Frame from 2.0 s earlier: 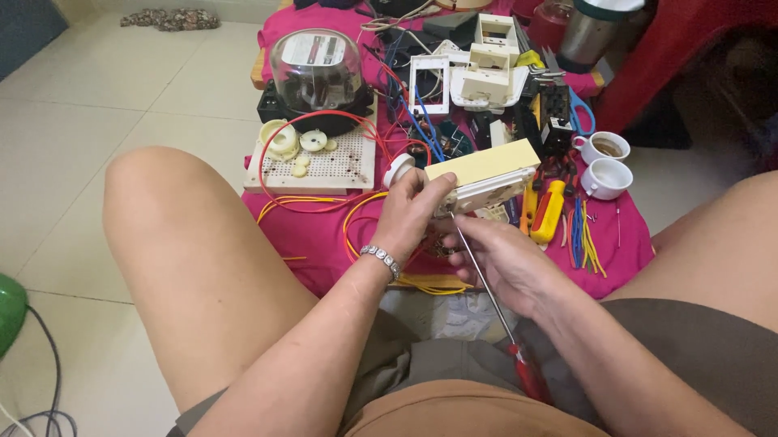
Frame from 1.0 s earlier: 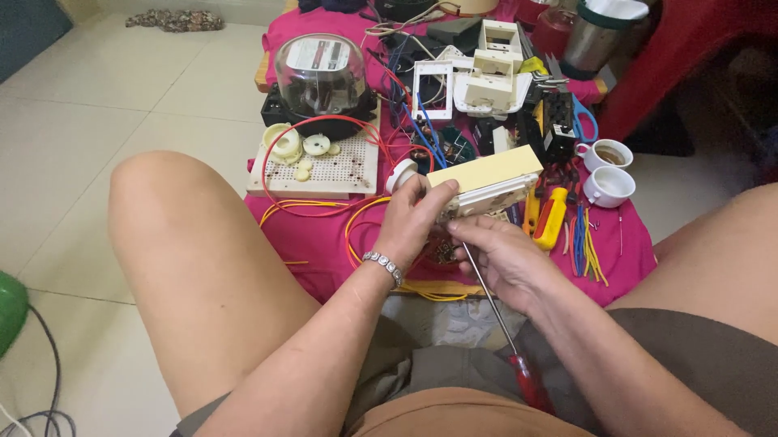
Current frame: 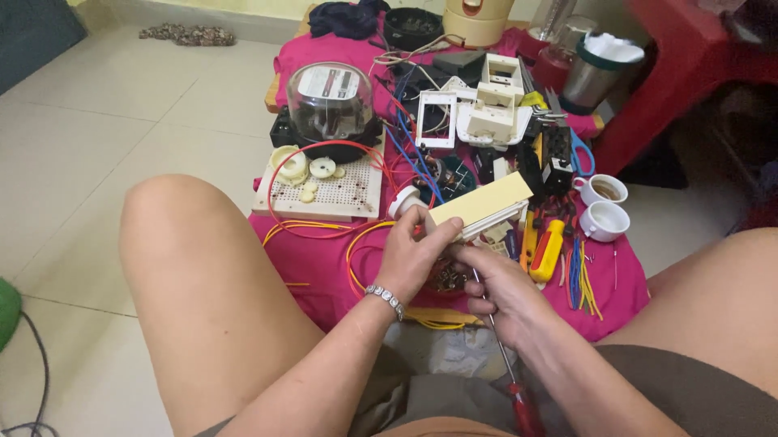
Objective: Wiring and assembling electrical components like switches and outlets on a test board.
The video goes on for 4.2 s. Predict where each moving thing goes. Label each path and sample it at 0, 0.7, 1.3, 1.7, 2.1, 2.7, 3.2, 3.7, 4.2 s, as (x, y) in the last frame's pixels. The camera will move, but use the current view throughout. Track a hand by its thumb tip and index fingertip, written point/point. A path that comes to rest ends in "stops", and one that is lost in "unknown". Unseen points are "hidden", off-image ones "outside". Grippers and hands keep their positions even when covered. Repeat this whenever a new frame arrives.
cream outlet box with white socket plate and wires: (481, 208) (480, 206) (481, 204) (477, 197) (467, 194) (450, 185) (453, 185) (460, 188) (462, 190)
long red-handled screwdriver: (500, 345) (500, 339) (514, 344) (511, 345) (504, 347) (509, 332) stops
left hand: (462, 227)/(439, 235) (467, 229)/(443, 240) (467, 232)/(448, 244) (461, 229)/(444, 244) (447, 212)/(434, 234) (424, 192)/(420, 210) (427, 191)/(423, 210) (430, 202)/(421, 218) (439, 200)/(428, 220)
right hand: (453, 250)/(460, 253) (458, 252)/(466, 253) (473, 260)/(471, 261) (471, 249)/(470, 256) (466, 253)/(463, 250) (484, 287)/(472, 281) stops

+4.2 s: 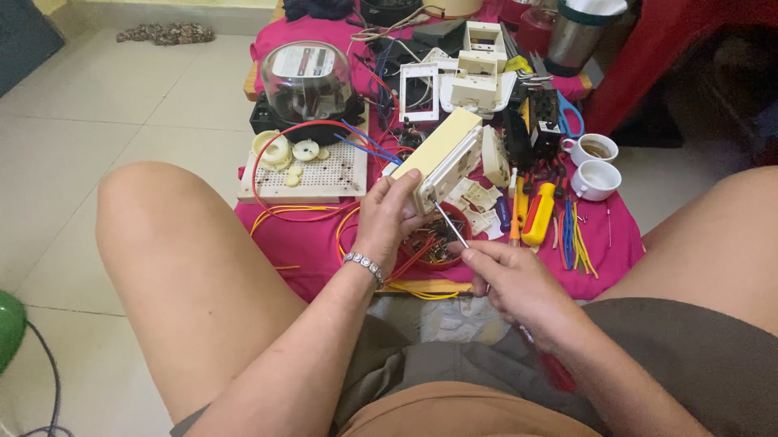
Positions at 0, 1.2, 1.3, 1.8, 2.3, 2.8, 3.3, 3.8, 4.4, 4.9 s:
cream outlet box with white socket plate and wires: (441, 157) (453, 158) (455, 159) (462, 166) stops
long red-handled screwdriver: (502, 296) (503, 305) (498, 308) (491, 315) stops
left hand: (419, 168)/(411, 191) (424, 176)/(416, 192) stops
right hand: (471, 253)/(460, 246) (472, 250)/(454, 262) (465, 259)/(457, 266) (462, 258)/(458, 262) (459, 247)/(448, 257) (450, 237)/(444, 245) (449, 234)/(444, 239) (446, 226)/(436, 233) (449, 227)/(443, 228) (447, 213)/(439, 221)

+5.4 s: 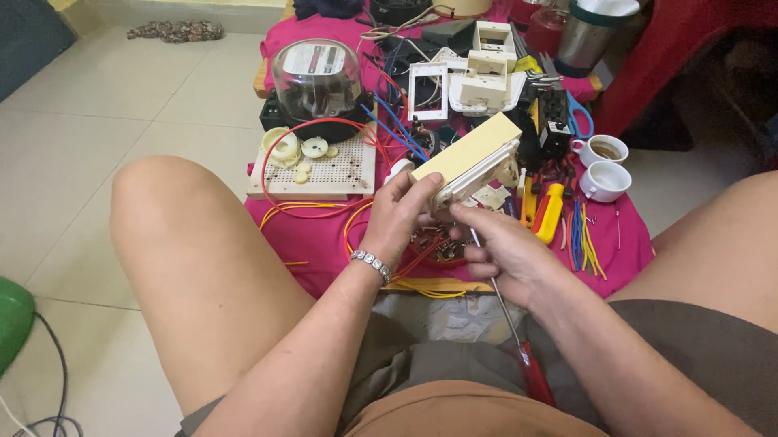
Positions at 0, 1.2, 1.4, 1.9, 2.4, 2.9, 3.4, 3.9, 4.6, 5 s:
left hand: (439, 174)/(427, 196) (451, 191)/(433, 207) (451, 191)/(434, 207) (453, 191)/(435, 207) (455, 191)/(439, 204) stops
right hand: (453, 206)/(451, 215) (449, 213)/(459, 221) (450, 222)/(460, 223) (452, 217)/(460, 222) stops

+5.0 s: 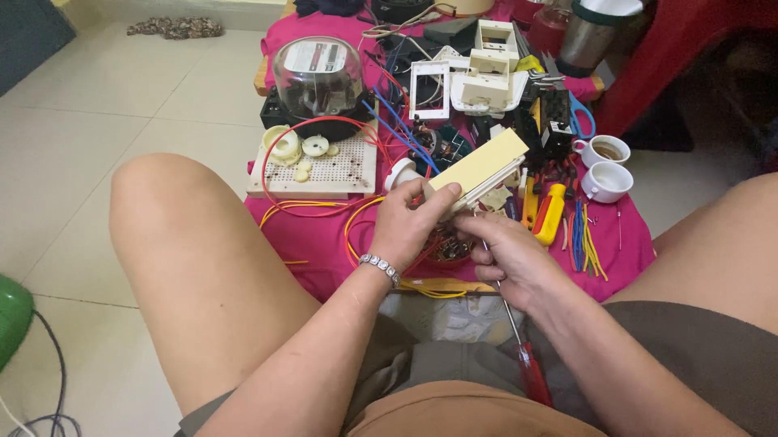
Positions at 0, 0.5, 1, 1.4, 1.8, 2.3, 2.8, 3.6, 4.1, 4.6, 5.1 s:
cream outlet box with white socket plate and wires: (479, 168) (475, 168) (475, 165) (475, 169) (474, 167) (476, 169) (475, 170) (473, 171) (472, 172) (470, 174) (416, 144)
long red-handled screwdriver: (509, 313) (505, 313) (508, 311) (506, 313) (505, 313) (505, 313) (508, 313) (508, 311) (506, 310) (510, 311) (527, 306)
left hand: (457, 192)/(443, 205) (458, 192)/(443, 208) (455, 191)/(441, 206) (456, 191)/(442, 209) (456, 192)/(441, 208) (459, 192)/(443, 206) (458, 194)/(442, 204) (453, 196)/(440, 207) (455, 194)/(440, 206) (451, 196)/(439, 204) (395, 152)/(393, 170)
right hand: (457, 218)/(461, 219) (456, 214)/(455, 222) (462, 211)/(463, 219) (457, 215)/(461, 221) (458, 211)/(452, 221) (458, 219)/(462, 220) (457, 225)/(468, 226) (461, 215)/(467, 214) (456, 214)/(466, 215) (458, 229)/(472, 221) (494, 219)/(496, 216)

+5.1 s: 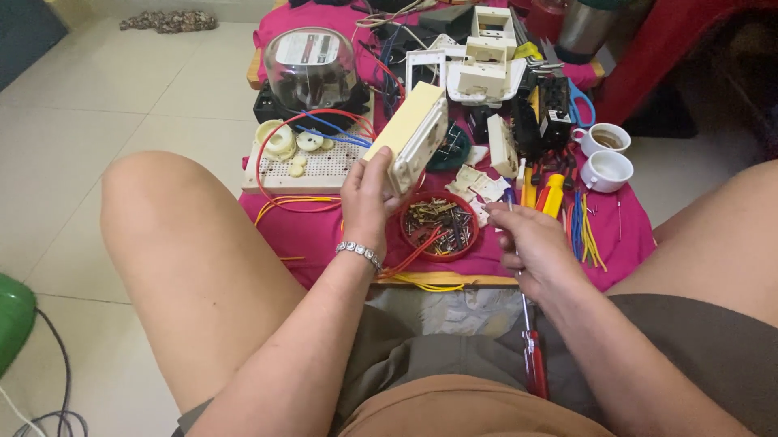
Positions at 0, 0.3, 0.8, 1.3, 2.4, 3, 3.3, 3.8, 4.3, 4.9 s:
cream outlet box with white socket plate and wires: (410, 136) (411, 140) (411, 141) (414, 140) (448, 160) (387, 151) (368, 154) (374, 161) stops
long red-handled screwdriver: (524, 297) (515, 302) (495, 294) (509, 283) (518, 184) (499, 206) (510, 274) (492, 261) (481, 256) (480, 256)
left hand: (389, 144)/(388, 163) (386, 147)/(383, 169) (385, 149)/(384, 169) (372, 147)/(378, 152) (448, 168)/(362, 113) (360, 135)/(359, 159) (352, 136)/(330, 168) (353, 152)/(345, 171) (354, 153)/(353, 172) (356, 153)/(352, 173)
right hand: (491, 211)/(493, 208) (476, 216)/(477, 215) (449, 202)/(451, 208) (500, 239)/(472, 232) (482, 144)/(492, 157) (477, 214)/(481, 175) (492, 270)/(489, 244) (500, 276)/(493, 238) (488, 269)/(476, 237) (488, 266)/(473, 237)

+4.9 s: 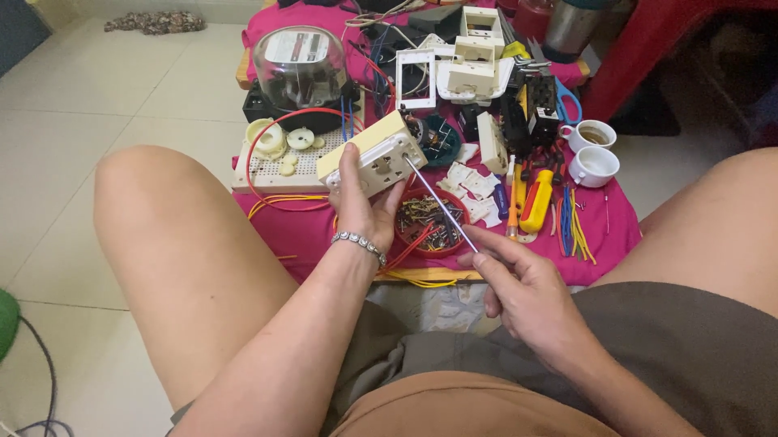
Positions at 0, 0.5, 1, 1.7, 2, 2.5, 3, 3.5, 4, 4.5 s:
long red-handled screwdriver: (474, 250) (473, 249) (468, 246) (463, 252) (475, 252) (478, 253) (458, 263) (464, 270) (461, 269) (468, 267)
left hand: (350, 148)/(346, 170) (347, 150)/(357, 169) (356, 150)/(354, 167) (362, 155)/(353, 173) (361, 154)/(346, 171) (366, 156)/(346, 172) (370, 155)/(346, 170) (378, 156)/(344, 170) (374, 156)/(340, 171) (379, 144)/(341, 172)
right hand: (482, 259)/(467, 231) (481, 261)/(468, 232) (494, 254)/(450, 241) (477, 255)/(447, 246) (472, 260)/(467, 238) (477, 276)/(477, 242) (479, 267)/(438, 269) (470, 265)/(450, 270) (456, 258)/(444, 258) (452, 237)/(445, 243)

